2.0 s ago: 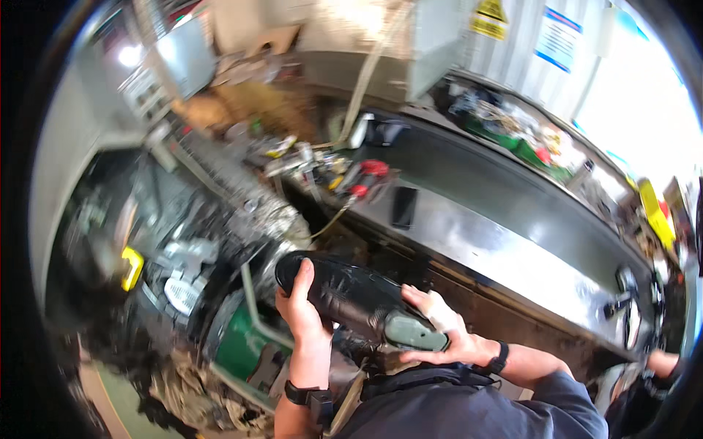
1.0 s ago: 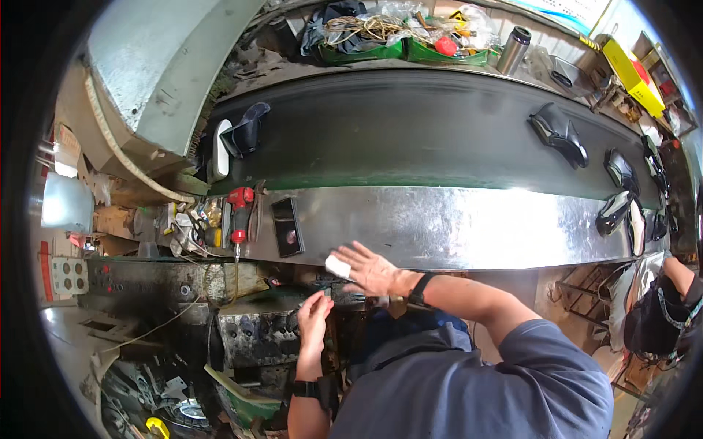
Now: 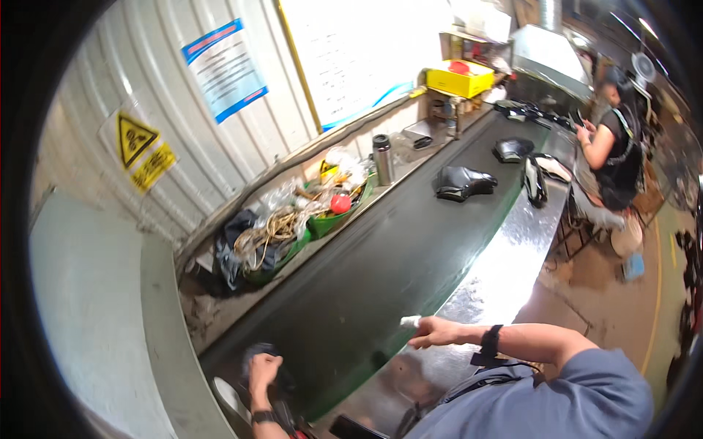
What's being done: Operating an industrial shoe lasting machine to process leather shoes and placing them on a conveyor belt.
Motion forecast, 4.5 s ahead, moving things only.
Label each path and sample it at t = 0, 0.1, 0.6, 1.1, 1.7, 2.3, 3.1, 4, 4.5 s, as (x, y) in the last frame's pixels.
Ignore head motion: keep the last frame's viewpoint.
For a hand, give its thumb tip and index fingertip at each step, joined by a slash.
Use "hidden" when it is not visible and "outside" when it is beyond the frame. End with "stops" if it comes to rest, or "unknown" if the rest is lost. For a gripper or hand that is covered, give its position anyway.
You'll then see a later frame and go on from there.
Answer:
black leather shoe upper: (267, 365) (307, 365) (396, 335) (429, 325) (472, 320) (426, 367) (454, 373) hidden hidden
green shoe last: (231, 397) (231, 397) (231, 397) (316, 377) (423, 367) (457, 371) (495, 373) hidden hidden
left hand: (275, 360)/(270, 363) (272, 355)/(270, 356) (260, 416)/(238, 419) (335, 399)/(319, 381) (449, 364)/(448, 362) (371, 357)/(371, 362) (411, 362)/(406, 372) unknown
right hand: (412, 344)/(411, 338) (390, 355)/(387, 339) (417, 323)/(417, 316) (466, 313)/(457, 316) (508, 305)/(496, 304) (470, 391)/(460, 341) (503, 383)/(480, 360) unknown

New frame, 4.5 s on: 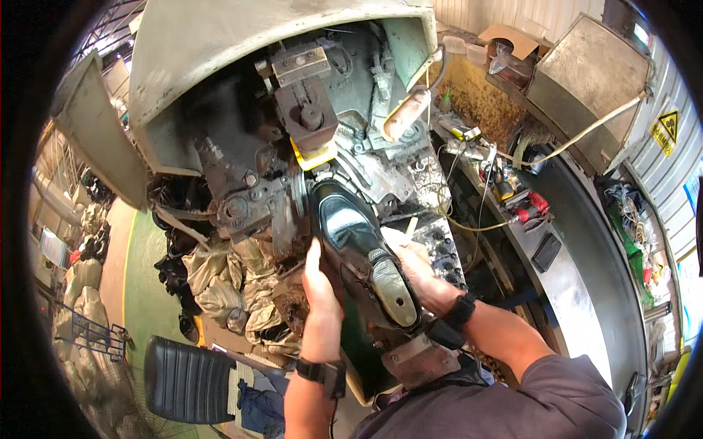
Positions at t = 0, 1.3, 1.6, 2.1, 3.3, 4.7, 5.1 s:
green shoe last: (391, 291) (376, 282) (376, 283) (376, 279) (376, 279) (357, 269) (355, 279)
left hand: (317, 240)/(333, 229) (327, 252)/(339, 249) (325, 252)/(338, 247) (301, 281)/(309, 282) (298, 335)/(290, 329) (385, 276)/(331, 247) (329, 255)/(329, 241)
right hand: (380, 242)/(372, 236) (374, 229)/(369, 228) (376, 228)/(369, 228) (418, 231)/(413, 232) (474, 254)/(472, 263) (416, 267)/(423, 266) (419, 266)/(422, 266)

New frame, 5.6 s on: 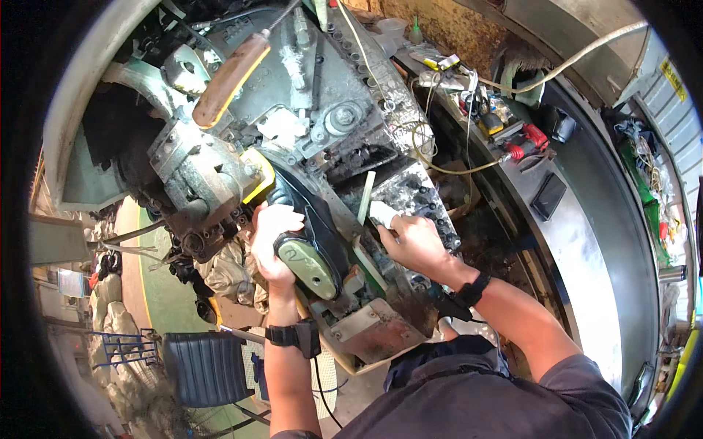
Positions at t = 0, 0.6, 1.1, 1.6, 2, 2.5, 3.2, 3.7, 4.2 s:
black leather shoe upper: (310, 230) (294, 232) (287, 219) (297, 311) (497, 333) (585, 282) (653, 352) stops
green shoe last: (306, 266) (318, 254) (324, 241) (368, 309) (460, 313) (597, 277) hidden hidden hidden
black leather shoe upper: (558, 123) (558, 123) (558, 123) (558, 123) (558, 123) (558, 123) (558, 123) (565, 143) (590, 253)
left hand: (279, 240)/(299, 224) (268, 224)/(288, 218) (260, 240)/(270, 231) (252, 233)/(275, 222) (391, 207)/(424, 206) (566, 232)/(563, 235) (550, 237)/(547, 233) (570, 154)/(576, 135) (575, 167)/(564, 161)
right hand: (383, 230)/(395, 233) (370, 230)/(385, 219) (315, 274)/(320, 222) (379, 366)/(354, 311) (472, 389)/(522, 315) (612, 300)/(615, 285) (552, 278)/(554, 270) (574, 334)/(580, 326) (608, 271)/(595, 281)

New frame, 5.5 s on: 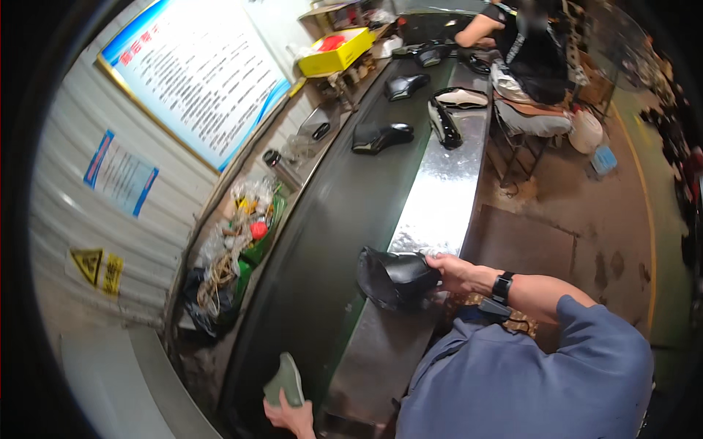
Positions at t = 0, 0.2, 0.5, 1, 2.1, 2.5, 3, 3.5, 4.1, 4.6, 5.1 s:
black leather shoe upper: (395, 279) (383, 277) (388, 281) (389, 337) (407, 359) (421, 428) outside outside outside stops
green shoe last: (285, 383) (334, 361) (367, 347) hidden (438, 351) (475, 417) outside outside outside stops
left hand: (302, 402)/(282, 393) (368, 373)/(350, 359) (427, 337)/(423, 333) (338, 341)/(342, 344) (354, 367)/(357, 373) outside unknown
right hand: (423, 260)/(420, 263) (424, 253)/(416, 265) (425, 253)/(417, 256) (429, 351)/(408, 325) (426, 345)/(400, 331) (400, 437)/(385, 430) outside outside outside outside outside

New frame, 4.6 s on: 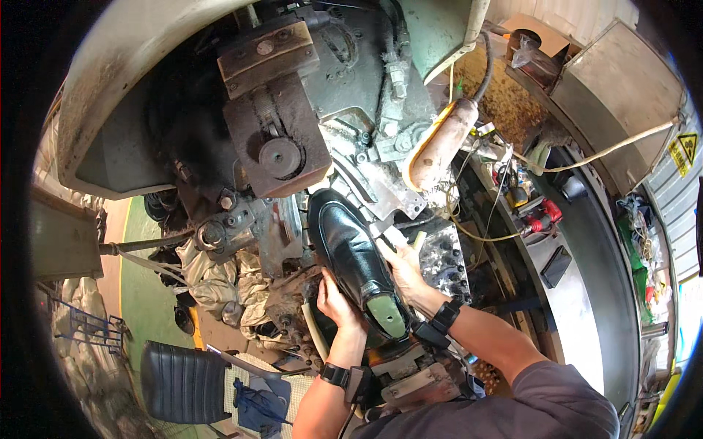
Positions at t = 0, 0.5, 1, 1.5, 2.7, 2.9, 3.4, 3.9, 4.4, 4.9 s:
black leather shoe upper: (351, 258) (351, 256) (352, 248) (352, 248) (358, 248) (354, 242) (336, 238) (335, 242) stops
green shoe last: (386, 315) (381, 312) (383, 305) (383, 305) (384, 307) (381, 304) (372, 300) (365, 302) stops
left hand: (321, 269)/(336, 263) (317, 268)/(332, 264) (320, 370)/(319, 368) (311, 353)/(311, 352) (327, 271)/(339, 251) (333, 271)/(333, 258) (396, 291)/(332, 266) (383, 297)/(327, 269) stops
right hand: (379, 241)/(375, 228) (379, 244)/(375, 240) (466, 302)/(466, 305) (459, 286)/(465, 285) (387, 252)/(379, 247) (410, 271)/(411, 264) (419, 295)/(427, 290) stops

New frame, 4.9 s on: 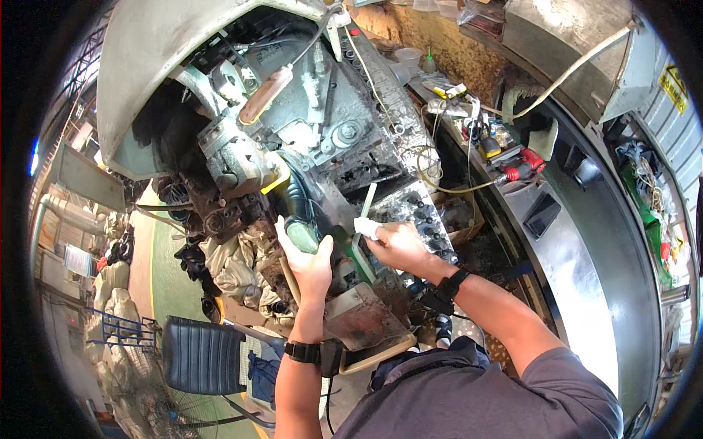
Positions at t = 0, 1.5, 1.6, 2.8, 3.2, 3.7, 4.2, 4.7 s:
black leather shoe upper: (299, 203) (302, 200) (303, 201) (371, 300) (454, 306) (552, 277) (594, 262) (598, 262)
left hand: (327, 239)/(282, 217) (312, 224)/(296, 208) (313, 223)/(297, 209) (279, 268)/(320, 252) (449, 276)/(475, 262) (583, 257)/(578, 243) (620, 246)/(613, 225) (617, 249)/(615, 243)
right hand: (369, 240)/(375, 238) (371, 235)/(384, 238) (372, 235)/(385, 238) (393, 274)/(392, 255) (489, 279)/(502, 255) (593, 288)/(602, 259) (642, 263)/(651, 246) (633, 246)/(653, 238)

